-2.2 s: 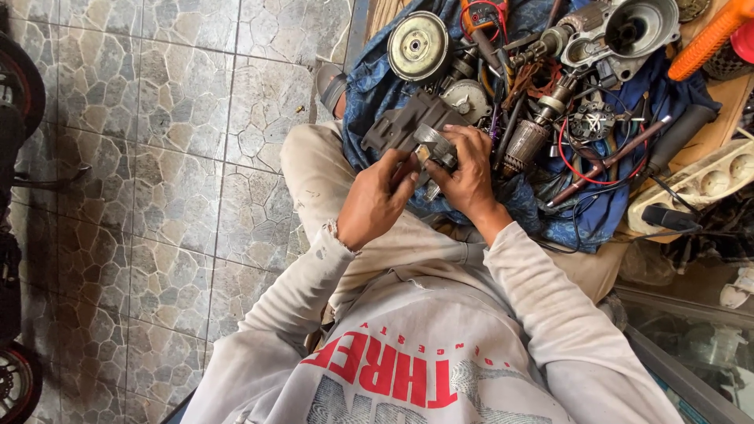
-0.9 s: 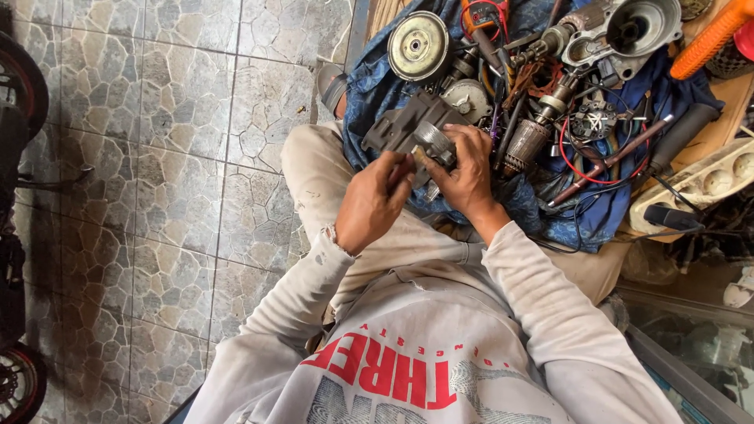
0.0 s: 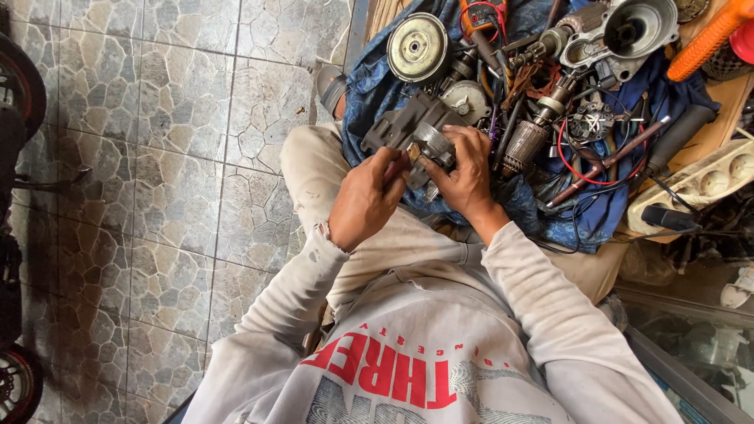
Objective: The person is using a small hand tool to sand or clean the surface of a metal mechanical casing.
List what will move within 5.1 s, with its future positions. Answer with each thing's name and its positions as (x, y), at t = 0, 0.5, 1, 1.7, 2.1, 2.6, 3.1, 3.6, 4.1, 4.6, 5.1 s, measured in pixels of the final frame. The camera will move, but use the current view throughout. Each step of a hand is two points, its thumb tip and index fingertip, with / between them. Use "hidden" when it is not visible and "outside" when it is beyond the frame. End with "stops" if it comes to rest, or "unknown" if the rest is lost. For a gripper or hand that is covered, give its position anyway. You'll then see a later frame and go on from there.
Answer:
left hand: (404, 176)/(402, 157) (410, 183)/(408, 162) (411, 181)/(407, 163) (416, 187)/(415, 169) (411, 183)/(408, 166) (412, 184)/(412, 165) (410, 177)/(405, 159) (406, 181)/(405, 160) (407, 183)/(408, 166) (406, 179)/(404, 160) (406, 184)/(406, 166)

